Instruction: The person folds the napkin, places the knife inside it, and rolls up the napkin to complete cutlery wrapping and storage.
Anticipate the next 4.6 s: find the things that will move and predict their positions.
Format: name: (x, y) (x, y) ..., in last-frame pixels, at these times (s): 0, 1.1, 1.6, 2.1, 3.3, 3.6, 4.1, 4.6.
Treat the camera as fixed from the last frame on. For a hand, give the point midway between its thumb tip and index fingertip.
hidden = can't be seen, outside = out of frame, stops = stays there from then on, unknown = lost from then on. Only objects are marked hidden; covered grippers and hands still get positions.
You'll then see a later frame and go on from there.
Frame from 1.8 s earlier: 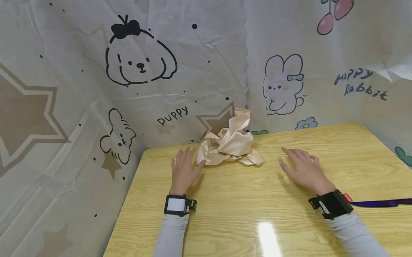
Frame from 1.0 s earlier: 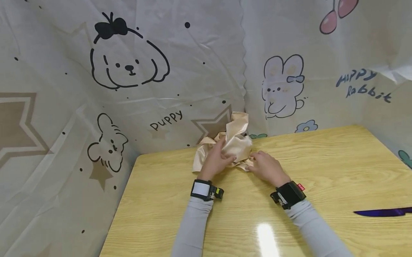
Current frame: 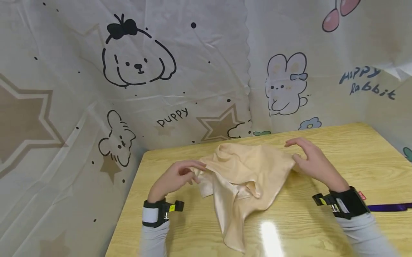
peach satin napkin: (246, 182) (249, 188) (256, 185) (253, 195) (253, 186) (257, 175) (255, 186) (256, 186)
left hand: (199, 169) (206, 161) (190, 161) (190, 184) (197, 153) (189, 151) (187, 166) (197, 163)
right hand: (282, 148) (282, 160) (300, 146) unknown

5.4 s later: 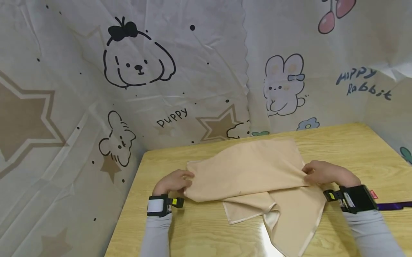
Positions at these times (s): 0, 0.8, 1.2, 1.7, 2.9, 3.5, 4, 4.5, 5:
peach satin napkin: hidden (259, 182) (258, 181) (259, 182) (256, 201) (257, 204) (252, 207) (253, 202) (253, 202)

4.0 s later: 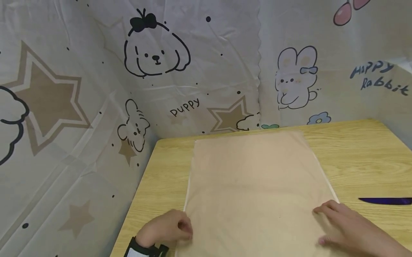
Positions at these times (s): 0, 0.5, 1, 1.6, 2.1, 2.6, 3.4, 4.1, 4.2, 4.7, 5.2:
peach satin napkin: (259, 194) (260, 190) (260, 190) (260, 190) (260, 190) (265, 190) (273, 190) (281, 174) (282, 173) (288, 171) (288, 170)
left hand: (189, 228) (205, 175) (208, 171) (175, 155) stops
right hand: (304, 217) (290, 172) (292, 167) (212, 243) unknown

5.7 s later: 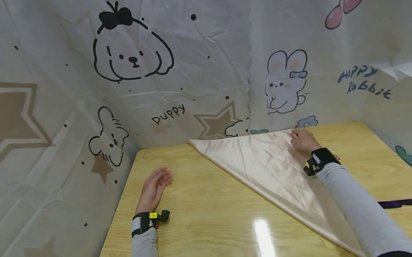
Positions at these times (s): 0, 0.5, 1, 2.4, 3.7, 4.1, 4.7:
peach satin napkin: (280, 177) (280, 178) (281, 177) (258, 187) (239, 200) stops
left hand: (162, 168) (178, 165) (194, 148) (167, 183) (132, 223) (128, 220) (127, 219)
right hand: (286, 135) (312, 172) (347, 241) (346, 218) (343, 214) (378, 200) (394, 196)

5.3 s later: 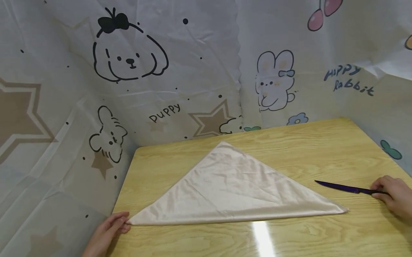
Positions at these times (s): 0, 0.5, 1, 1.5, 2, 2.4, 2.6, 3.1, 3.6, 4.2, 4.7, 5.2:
peach satin napkin: (230, 191) (230, 191) (230, 191) (230, 191) (230, 191) (230, 191) (228, 189) (229, 190) (234, 189) (247, 185) stops
purple knife: (356, 190) (301, 192) (243, 208) (227, 213) stops
left hand: (125, 210) (124, 211) (125, 211) (125, 210) (126, 212) (126, 212) (127, 213) (129, 211) (163, 189) (240, 192) (255, 210) (261, 210)
right hand: (357, 187) (305, 191) (249, 204) (231, 209) (265, 199) (325, 197) (330, 202) stops

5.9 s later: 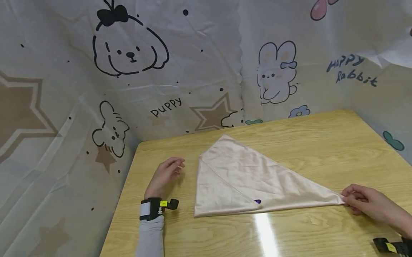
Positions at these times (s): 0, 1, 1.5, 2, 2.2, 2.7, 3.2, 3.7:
peach satin napkin: (246, 180) (238, 179) (225, 179) stops
left hand: (181, 160) (173, 161) (173, 161) (174, 160) (174, 160) (178, 161) (206, 204) (206, 211)
right hand: (331, 193) (280, 172) (227, 178) (201, 204) (197, 207) (195, 208) (242, 206) (245, 205)

